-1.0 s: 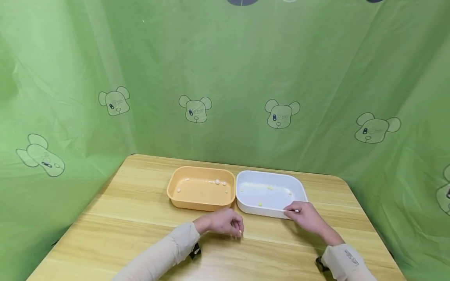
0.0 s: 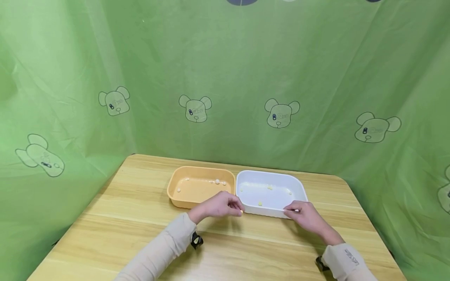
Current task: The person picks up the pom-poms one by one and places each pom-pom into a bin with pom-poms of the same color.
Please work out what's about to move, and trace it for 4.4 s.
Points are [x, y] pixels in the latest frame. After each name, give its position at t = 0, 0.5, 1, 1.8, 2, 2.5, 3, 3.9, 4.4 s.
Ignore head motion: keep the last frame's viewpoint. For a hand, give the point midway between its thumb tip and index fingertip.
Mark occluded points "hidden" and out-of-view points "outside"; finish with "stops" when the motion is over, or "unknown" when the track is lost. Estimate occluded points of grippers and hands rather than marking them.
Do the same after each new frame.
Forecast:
small pale yellow pom-pom: [241, 212] [241, 205] [243, 202] [250, 194] [251, 193] [255, 193] [257, 193] [257, 201] [257, 201]
left hand: [253, 212] [253, 206] [254, 202] [261, 195] [263, 194] [266, 193] [269, 193] [270, 192] [268, 190]

